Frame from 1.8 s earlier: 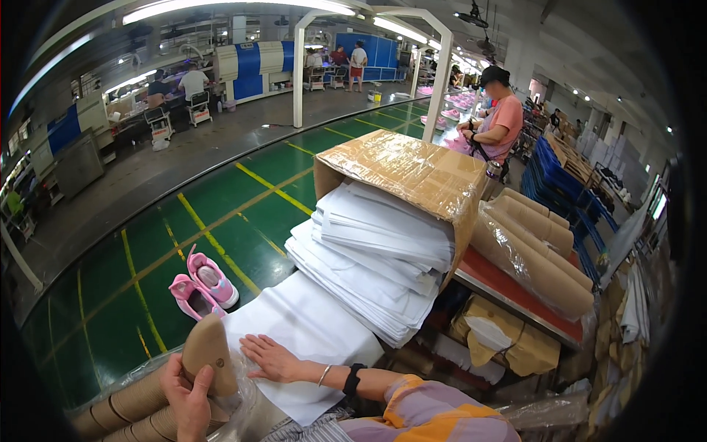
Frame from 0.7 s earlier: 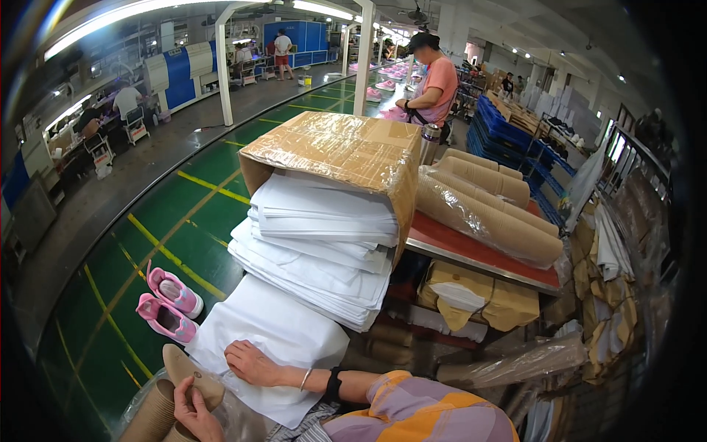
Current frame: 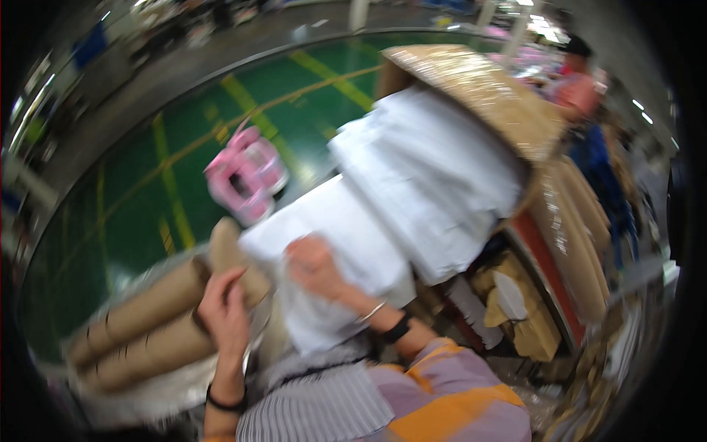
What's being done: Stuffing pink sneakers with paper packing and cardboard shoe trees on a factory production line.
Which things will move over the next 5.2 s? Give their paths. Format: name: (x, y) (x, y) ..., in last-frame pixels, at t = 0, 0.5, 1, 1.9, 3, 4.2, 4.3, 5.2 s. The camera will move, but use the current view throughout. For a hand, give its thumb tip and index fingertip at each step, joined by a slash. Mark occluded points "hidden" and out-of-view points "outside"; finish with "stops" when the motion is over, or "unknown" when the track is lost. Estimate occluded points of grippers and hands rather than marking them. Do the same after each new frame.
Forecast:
brown cardboard shoe tree: (236, 261) (258, 269) (259, 254) (262, 222) (281, 165) hidden hidden hidden
white tissue paper sheet: (331, 260) (294, 280) (277, 279) (257, 247) (285, 152) hidden hidden hidden
pink sneaker: (235, 190) (235, 190) (235, 190) (235, 190) (235, 190) (261, 177) (254, 173) (278, 134)
left hand: (235, 285)/(240, 271) (284, 298)/(270, 290) (271, 282)/(270, 285) (288, 272)/(274, 245) (280, 163)/(260, 121) (264, 158)/(260, 148) (267, 163)/(262, 152) (177, 324)/(182, 301)
right hand: (293, 266)/(292, 257) (284, 270)/(280, 255) (282, 302)/(282, 289) (264, 256)/(259, 205) (257, 103)/(279, 80) (287, 197)/(277, 180) (268, 192)/(255, 172) (243, 232)/(224, 202)

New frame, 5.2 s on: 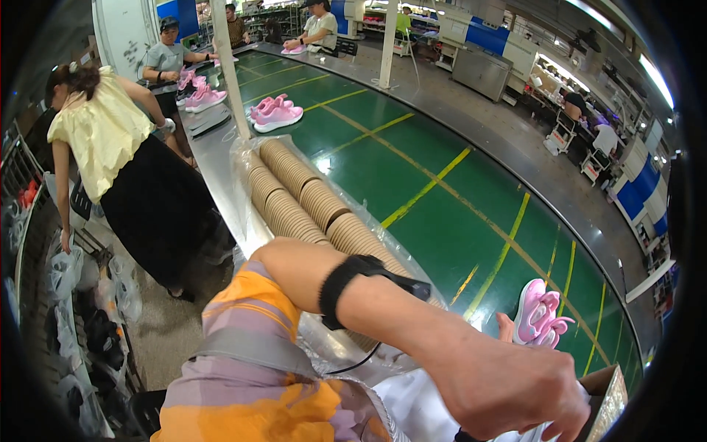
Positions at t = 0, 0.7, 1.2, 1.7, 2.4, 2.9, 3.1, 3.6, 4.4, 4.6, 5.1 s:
brown cardboard shoe tree: hidden (422, 308) (417, 303) (461, 282) (451, 335) (433, 350) (428, 347) (421, 349) (467, 369) (431, 372) (433, 360)
white tissue paper sheet: (414, 407) (414, 407) (414, 407) (414, 407) (436, 374) (443, 376) (445, 375) (434, 373) (444, 393) (447, 376) (434, 381)
left hand: (519, 423)/(540, 428) (323, 410)/(340, 427) (401, 306)/(430, 284) (448, 284)/(456, 272) (431, 367)/(436, 359) (419, 373)/(416, 361) (419, 372)/(414, 360) (414, 371)/(406, 364) (453, 382)/(458, 376) (430, 393)/(426, 382) (424, 376)/(415, 370)
right hand: (475, 337)/(498, 315) (425, 313)/(434, 306) (425, 308)/(423, 312) (476, 339)/(484, 338) (452, 370)/(447, 374) (439, 377)/(451, 371) (420, 375)/(439, 369) (421, 378)/(427, 375) (446, 392)/(449, 387) (445, 387)/(447, 382) (422, 383)/(436, 379)

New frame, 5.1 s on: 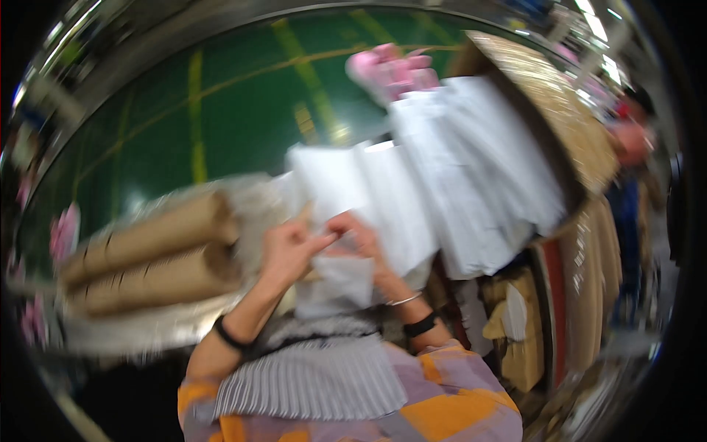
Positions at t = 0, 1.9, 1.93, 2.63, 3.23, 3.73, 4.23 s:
brown cardboard shoe tree: (304, 221) (268, 225) (267, 224) (269, 222) (297, 204) (357, 21) (306, 93)
white tissue paper sheet: (342, 221) (311, 238) (311, 236) (311, 235) (317, 218) (72, 260) (60, 303)
left hand: (316, 239)/(306, 244) (282, 232)/(281, 234) (285, 232)/(281, 234) (293, 235)/(279, 248) (308, 226)/(286, 196) (370, 283)/(368, 232) (202, 111)/(202, 81)
right hand: (321, 246)/(324, 229) (310, 255)/(309, 250) (309, 255)/(307, 252) (310, 237)/(313, 235) (361, 199)/(339, 190) (271, 108)/(384, 7) (234, 178)/(356, 46)

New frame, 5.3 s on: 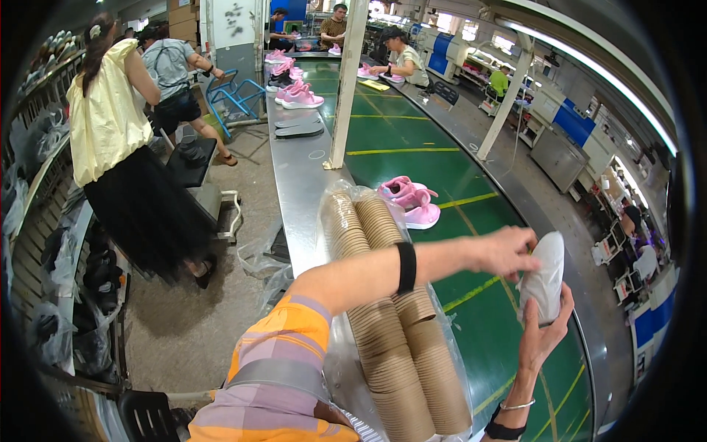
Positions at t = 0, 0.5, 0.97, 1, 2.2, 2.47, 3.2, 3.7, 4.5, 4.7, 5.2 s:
brown cardboard shoe tree: (542, 278) (528, 373) (515, 401) (513, 402) (506, 391) (495, 383) (512, 362) (514, 372) (513, 368) (512, 369) hidden
white tissue paper sheet: (544, 273) (534, 361) (526, 386) (525, 387) (520, 382) (504, 374) (513, 359) (514, 371) (520, 367) (520, 369) (519, 378)
pink sneaker: (404, 191) (413, 196) (416, 200) (415, 201) (504, 359) (492, 347) (497, 355) (499, 359) (509, 360) (510, 359) (508, 376)
pink sneaker: (418, 214) (427, 219) (420, 224) (419, 224) (531, 373) (531, 373) (531, 373) (531, 373) (531, 373) (531, 373) (525, 401)
left hand: (538, 268)/(532, 255) (414, 213)/(412, 210) (400, 205)/(390, 194) (397, 209)/(389, 198) (499, 359)/(505, 353) (485, 356)/(486, 353) (505, 358)/(507, 354) (512, 362)/(513, 358) (514, 361)/(514, 355) (515, 361)/(515, 356) (538, 378)/(536, 370)
right hand: (533, 300)/(568, 283) (523, 391)/(546, 379) (508, 416)/(530, 410) (507, 417)/(529, 411) (505, 400)/(527, 389) (498, 387)/(516, 374) (499, 364)/(515, 352) (511, 371)/(521, 365) (506, 374)/(516, 376) (483, 391)/(501, 378) (504, 410)/(526, 406)

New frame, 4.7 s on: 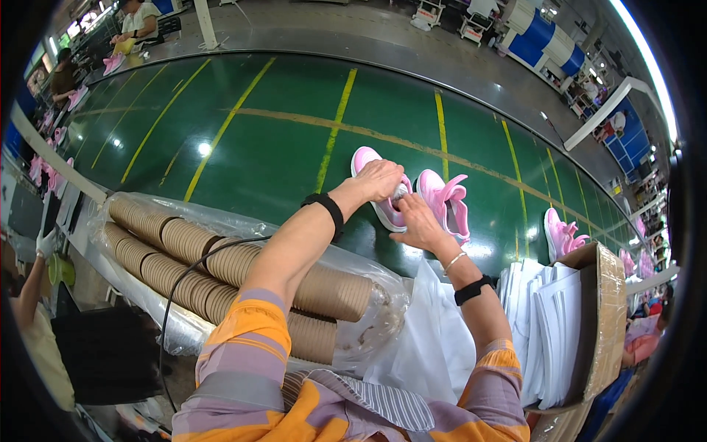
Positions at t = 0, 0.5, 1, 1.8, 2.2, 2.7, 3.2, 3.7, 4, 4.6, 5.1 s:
white tissue paper sheet: (400, 192) (411, 204) (426, 221) stops
brown cardboard shoe tree: hidden hidden (325, 338) (325, 338) (329, 333) (397, 325) (403, 307) (396, 295) (476, 298) (445, 291) (352, 310)
white tissue paper sheet: (425, 337) (425, 337) (425, 337) (406, 366) (358, 384) (417, 377) (422, 335) (418, 329) (417, 348) (429, 353) (464, 325)
pink sneaker: (381, 190) (437, 231) stops
pink sneaker: (444, 204) (438, 213) (462, 226) stops
left hand: (395, 182)/(391, 177) (420, 195)/(410, 187) (308, 360)/(312, 330) (323, 359)/(330, 323) (315, 352)/(326, 321) (378, 335)/(377, 288) (413, 323)/(402, 309) (403, 309)/(395, 299) (464, 333)/(481, 316) (433, 318)/(437, 314) (340, 349)/(339, 346)
right hand: (393, 233)/(397, 209) (435, 230)/(455, 210) (440, 305)/(462, 287) (417, 331)/(419, 331) (330, 345)/(337, 339) (451, 303)/(440, 311) (464, 243)/(466, 231) (419, 327)/(426, 320) (413, 307)/(416, 303) (359, 356)/(371, 323) (489, 332)/(480, 326)

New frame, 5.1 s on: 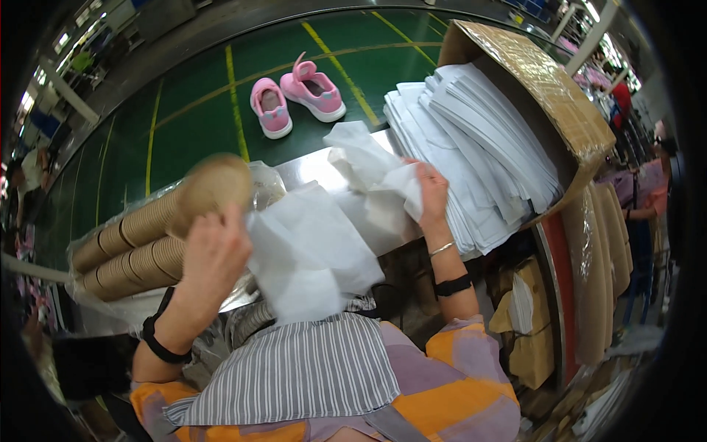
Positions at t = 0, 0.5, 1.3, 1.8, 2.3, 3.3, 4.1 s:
brown cardboard shoe tree: (212, 193) (299, 172) (293, 162) (284, 134) (343, 49) (328, 62) (323, 79)
white tissue paper sheet: (373, 171) (336, 150) (341, 152) (286, 164) (314, 68) (325, 57) (322, 79)
left hand: (228, 236)/(225, 234) (327, 193)/(324, 181) (313, 184)/(302, 152) (299, 188)/(303, 176) (361, 186)/(368, 158) (327, 65)/(326, 49) (299, 69)/(287, 69)
right hand: (411, 167)/(399, 167) (371, 169)/(373, 151) (361, 133)/(360, 139) (313, 133)/(305, 124) (328, 69)/(339, 20) (356, 59)/(361, 49) (337, 93)/(346, 72)

